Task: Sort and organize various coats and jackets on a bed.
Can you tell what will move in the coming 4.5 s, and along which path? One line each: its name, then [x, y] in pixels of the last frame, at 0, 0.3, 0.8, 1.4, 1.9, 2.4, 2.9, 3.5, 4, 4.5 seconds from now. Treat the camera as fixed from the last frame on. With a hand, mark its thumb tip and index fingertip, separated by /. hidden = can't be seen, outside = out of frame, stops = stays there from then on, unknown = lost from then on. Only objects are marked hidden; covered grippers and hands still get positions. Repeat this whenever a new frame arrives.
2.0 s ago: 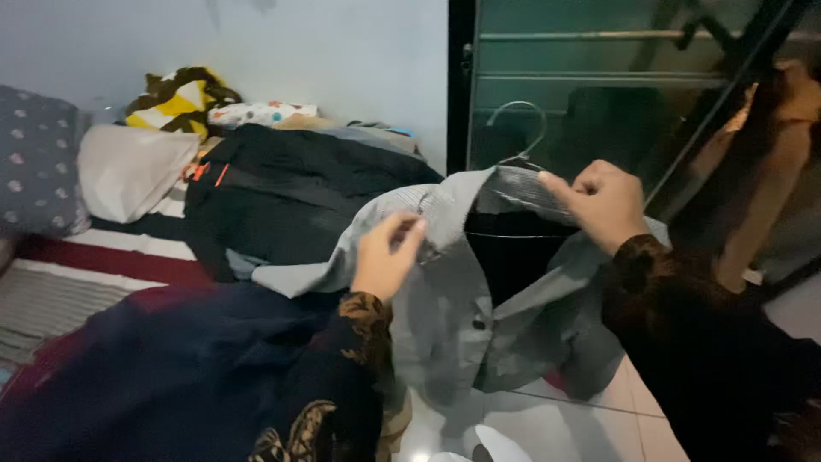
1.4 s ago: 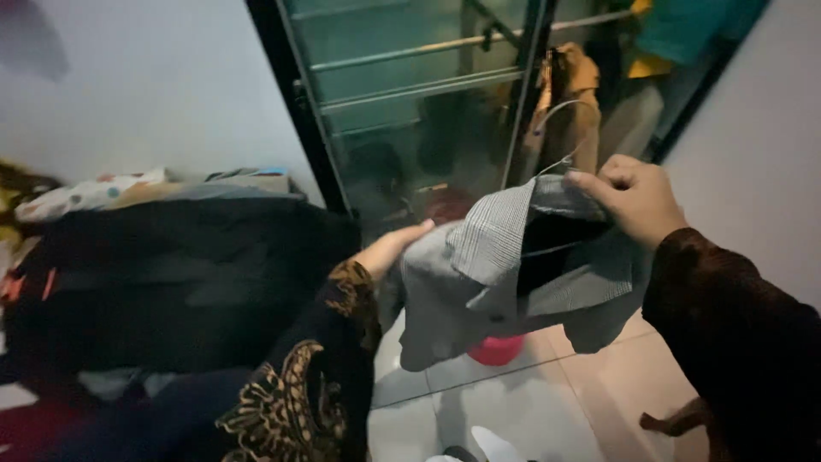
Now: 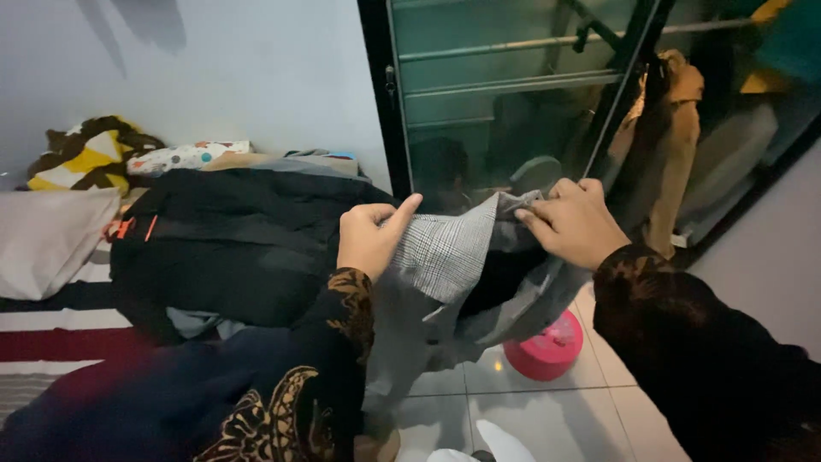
grey plaid blazer on wire hanger: [455, 295] [433, 308] [426, 328] [431, 311] [423, 305] [435, 324] [442, 306] [420, 300] [404, 334] [400, 324]
left hand: [415, 200]/[396, 232] [388, 196]/[367, 238] [385, 210]/[364, 240] [338, 256]/[345, 266] [326, 237]/[331, 240] [345, 242]/[344, 228] [400, 251]/[386, 260] [370, 266]/[358, 280] [327, 280]/[317, 292] [355, 272]/[343, 288]
right hand: [523, 220]/[531, 223] [490, 216]/[500, 223] [458, 224]/[471, 233] [472, 192]/[481, 209] [488, 187]/[497, 210] [460, 197]/[475, 224] [465, 217]/[457, 199] [465, 216]/[467, 220] [484, 249]/[485, 245] [462, 253]/[479, 250]

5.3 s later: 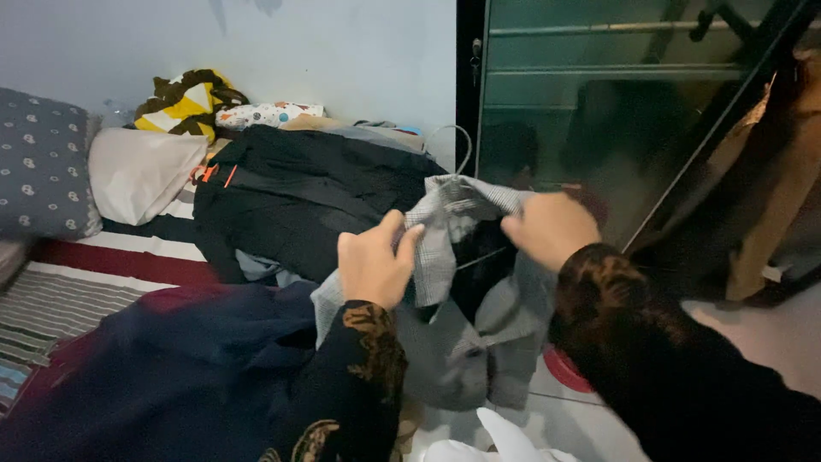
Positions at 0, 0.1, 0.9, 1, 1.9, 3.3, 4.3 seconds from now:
grey plaid blazer on wire hanger: [455, 302] [455, 302] [441, 279] [445, 279] [452, 268] [520, 318] outside
left hand: [421, 228]/[405, 231] [409, 222]/[391, 222] [363, 192]/[346, 218] [361, 193]/[343, 217] [373, 185]/[354, 189] [426, 312]/[418, 311] outside
right hand: [513, 223]/[534, 230] [496, 237]/[511, 240] [543, 207]/[535, 202] [538, 206]/[538, 204] [501, 173]/[512, 181] [587, 221]/[587, 212] outside

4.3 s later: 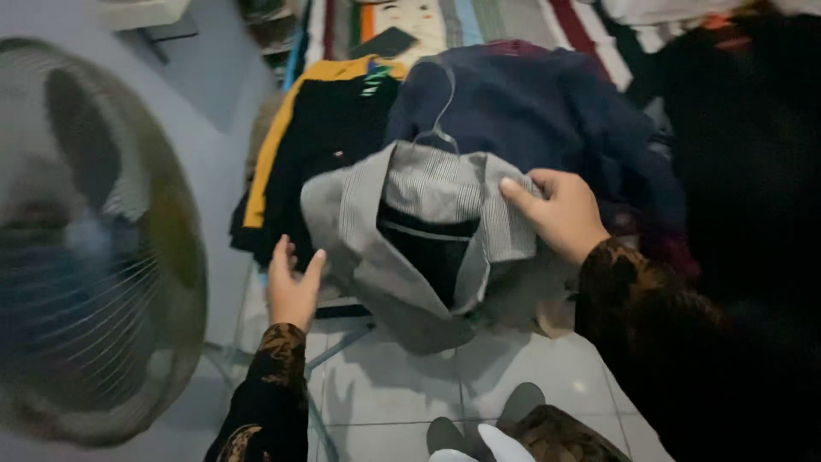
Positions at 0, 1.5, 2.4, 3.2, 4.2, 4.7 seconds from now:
grey plaid blazer on wire hanger: [430, 257] [229, 146] [324, 178] [308, 181] [300, 157] [300, 157]
left hand: [323, 255]/[285, 236] [224, 131]/[192, 132] [288, 180]/[269, 185] [328, 207]/[310, 205] [230, 229]/[263, 237] [382, 183]/[400, 198]
right hand: [503, 186]/[517, 205] [248, 2]/[246, 7] [372, 62]/[373, 46] [365, 210]/[389, 213] [378, 165]/[384, 181] [541, 226]/[534, 238]

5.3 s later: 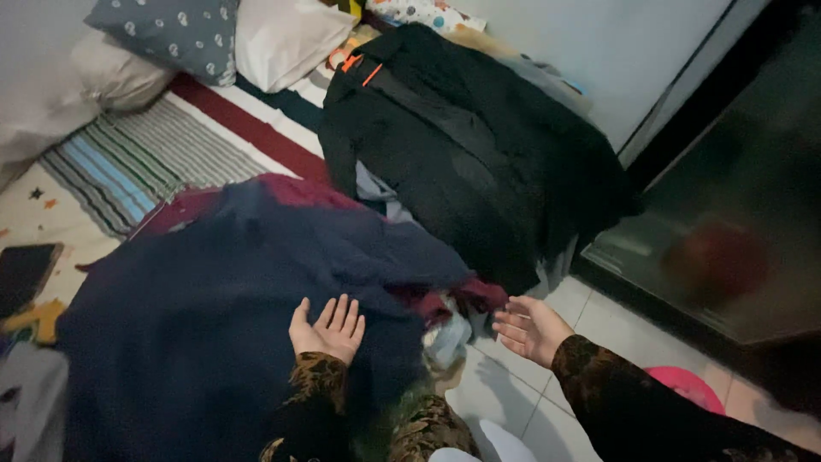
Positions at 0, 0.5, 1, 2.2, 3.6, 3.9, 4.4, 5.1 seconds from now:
black coat on orange hanger: [475, 160] [475, 160] [475, 160] [449, 129] [438, 145] [435, 134] [433, 135] [453, 144]
left hand: [303, 299]/[333, 298] [328, 203]/[352, 211] [335, 167]/[354, 179] [392, 176]/[377, 193] [391, 146]/[394, 157] [395, 149]/[396, 164] [386, 150]/[390, 161] [432, 149]/[431, 164]
right hand: [515, 298]/[508, 306] [503, 214]/[500, 225] [501, 171]/[500, 175] [528, 96]/[541, 99] [445, 134]/[441, 122] [445, 96]/[441, 86] [411, 88]/[404, 89] [510, 151]/[513, 145]

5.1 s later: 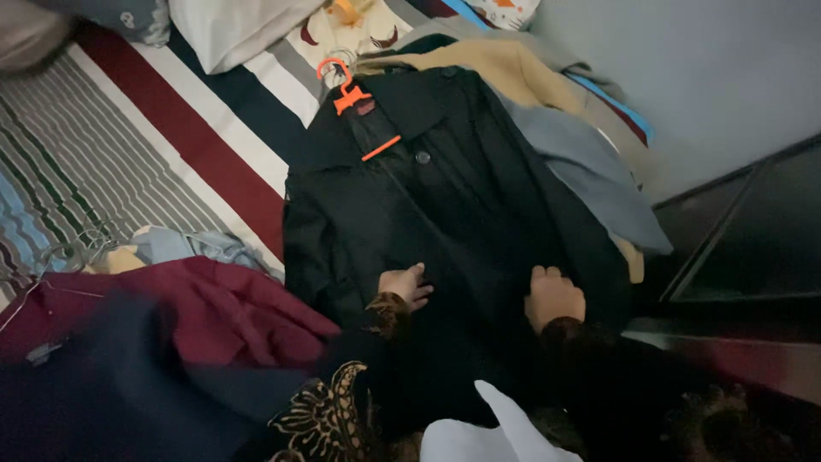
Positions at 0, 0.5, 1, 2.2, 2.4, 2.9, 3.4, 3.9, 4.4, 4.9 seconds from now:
black coat on orange hanger: [455, 244] [438, 245] [432, 245] [395, 266] [390, 259] [398, 246] [406, 233] [391, 224] [386, 213] [375, 206]
left hand: [421, 263]/[418, 271] [368, 263]/[361, 267] [352, 268]/[321, 238] [310, 284]/[278, 224] [293, 285]/[260, 232] [304, 273]/[273, 219] [414, 249]/[385, 203] [318, 175]/[312, 170] [287, 188]/[251, 171] [279, 192]/[245, 177]
right hand: [534, 297]/[541, 287] [530, 293]/[537, 275] [536, 280]/[539, 262] [387, 247]/[381, 224] [369, 240]/[356, 202] [372, 239]/[371, 229] [460, 199]/[451, 200] [433, 127]/[437, 106] [395, 104]/[410, 77] [385, 101]/[379, 66]

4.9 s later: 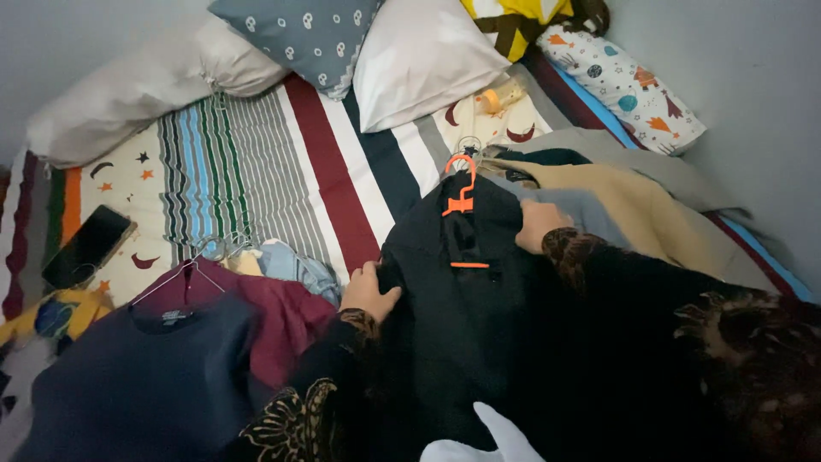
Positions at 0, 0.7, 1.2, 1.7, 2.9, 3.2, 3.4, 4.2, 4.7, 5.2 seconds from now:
black coat on orange hanger: [481, 334] [493, 397] outside outside hidden hidden hidden hidden hidden hidden
left hand: [398, 290]/[375, 265] [421, 285]/[383, 233] [507, 421]/[457, 370] outside unknown
right hand: [524, 236]/[527, 201] [571, 288]/[556, 261] outside/[685, 422] outside unknown

